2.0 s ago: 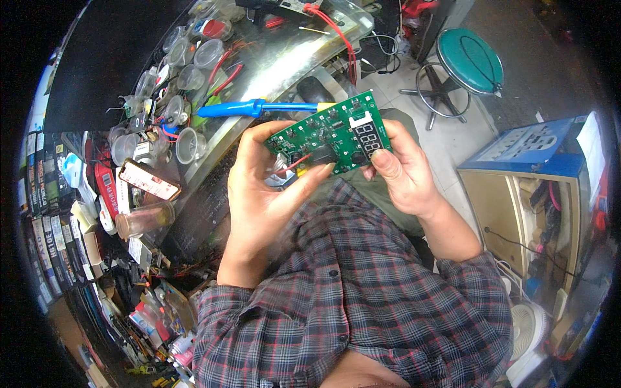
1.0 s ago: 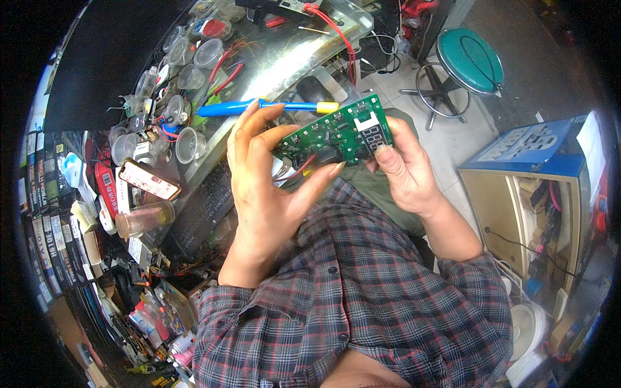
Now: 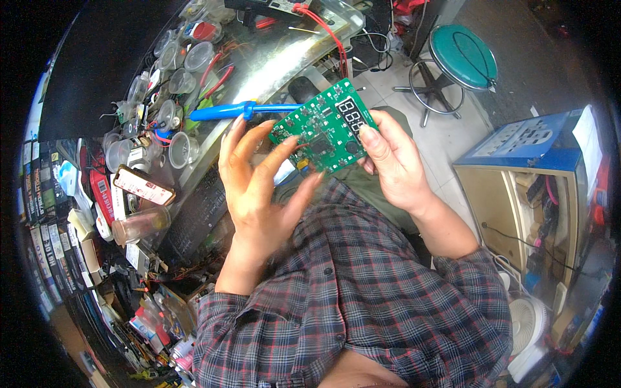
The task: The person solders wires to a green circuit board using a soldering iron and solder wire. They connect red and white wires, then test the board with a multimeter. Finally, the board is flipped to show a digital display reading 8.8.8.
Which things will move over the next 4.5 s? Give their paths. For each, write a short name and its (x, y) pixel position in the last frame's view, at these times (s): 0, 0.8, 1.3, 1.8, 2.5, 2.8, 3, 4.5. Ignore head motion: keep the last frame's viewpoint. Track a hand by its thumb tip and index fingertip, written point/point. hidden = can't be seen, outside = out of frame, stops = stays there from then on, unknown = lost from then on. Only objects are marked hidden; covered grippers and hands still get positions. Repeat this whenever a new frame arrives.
green circuit board with display and wires: (326, 128) (326, 129) (328, 129) (326, 133) (331, 134) (333, 134) (321, 169) (307, 177)
left hand: (310, 175)/(292, 135) (319, 181)/(310, 144) (247, 156)/(264, 128) (270, 160)/(283, 143) (270, 160)/(278, 148) (281, 165)/(282, 148) (279, 158)/(274, 133) (272, 156)/(265, 146)
right hand: (362, 128)/(347, 126) (371, 130)/(351, 123) (381, 123)/(354, 118) (378, 128)/(353, 122) (368, 151)/(366, 119) (365, 165)/(367, 122) (356, 192)/(343, 173) (342, 207)/(321, 212)

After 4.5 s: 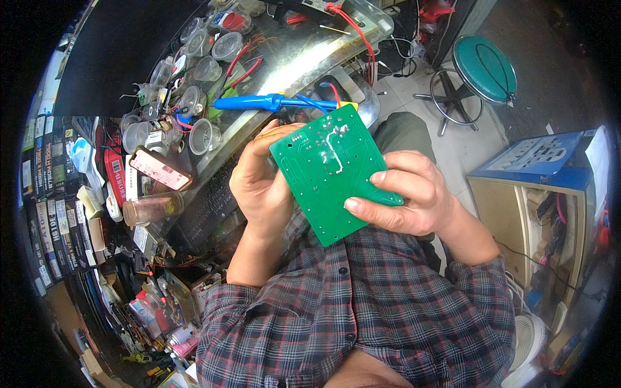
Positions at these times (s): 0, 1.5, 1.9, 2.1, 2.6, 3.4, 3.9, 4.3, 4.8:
green circuit board with display and wires: (334, 173) (235, 197) (209, 185) (207, 159) (220, 135) (294, 136) (321, 140) (331, 144) (326, 146)
blue desoldering pump: (282, 102) (279, 102) (304, 98) (327, 75) (298, 60) stops
left hand: (299, 149)/(294, 138) (209, 250)/(280, 176) (171, 216)/(250, 164) (166, 188)/(228, 133) (175, 158)/(250, 102) (237, 137)/(329, 115) (259, 135)/(354, 124) (262, 136)/(370, 130) (252, 132)/(370, 115)
right hand: (363, 205)/(346, 207) (326, 124)/(325, 97) (360, 127)/(358, 112) (365, 121)/(363, 102) (319, 111)/(324, 79) (395, 157)/(395, 140) (394, 152)/(393, 141) stops

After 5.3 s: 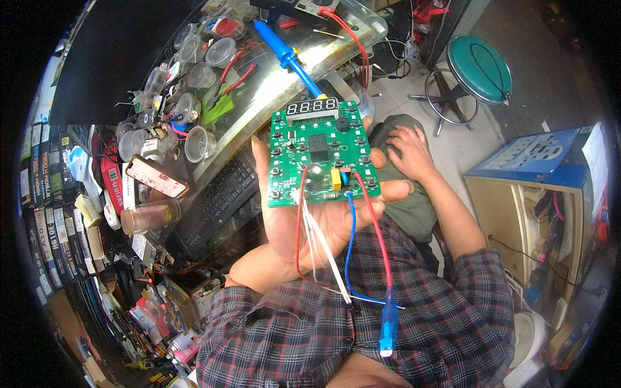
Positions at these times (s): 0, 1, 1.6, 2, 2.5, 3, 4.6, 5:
green circuit board with display and wires: (320, 151) (299, 140) (294, 156) (228, 232) (264, 265) (260, 270) (223, 235) (205, 16)
left hand: (245, 140)/(357, 114) (230, 145)/(332, 112) (234, 169)/(318, 120) (242, 268)/(208, 193) (277, 271)/(248, 262) (271, 272)/(254, 276) (208, 261)/(226, 226) (147, 51)/outside
right hand: (391, 151)/(390, 142) (392, 150)/(390, 141) (386, 150)/(385, 141) (393, 220)/(387, 209) (385, 242)/(381, 231) (426, 223)/(429, 213) (438, 243)/(438, 237) (447, 275)/(442, 260)

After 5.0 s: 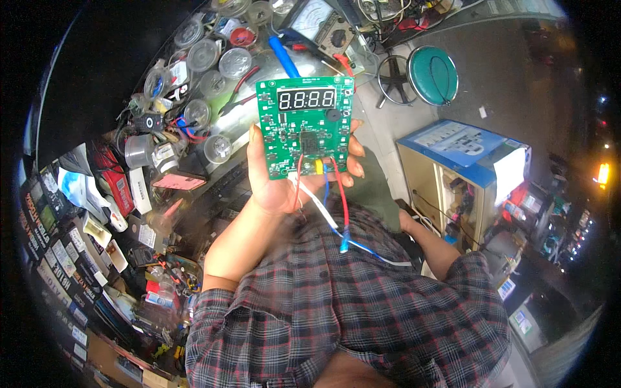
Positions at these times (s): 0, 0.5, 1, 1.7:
green circuit board with display and wires: (306, 126) (459, 101) (458, 129) (528, 205)
left hand: (234, 123)/(351, 121) (434, 65)/(470, 108) (456, 152)/(455, 112) (513, 211)/(542, 192)
right hand: (380, 223)/(377, 212) (376, 211)/(379, 207) (383, 223)/(383, 222) (513, 223)/(508, 209)

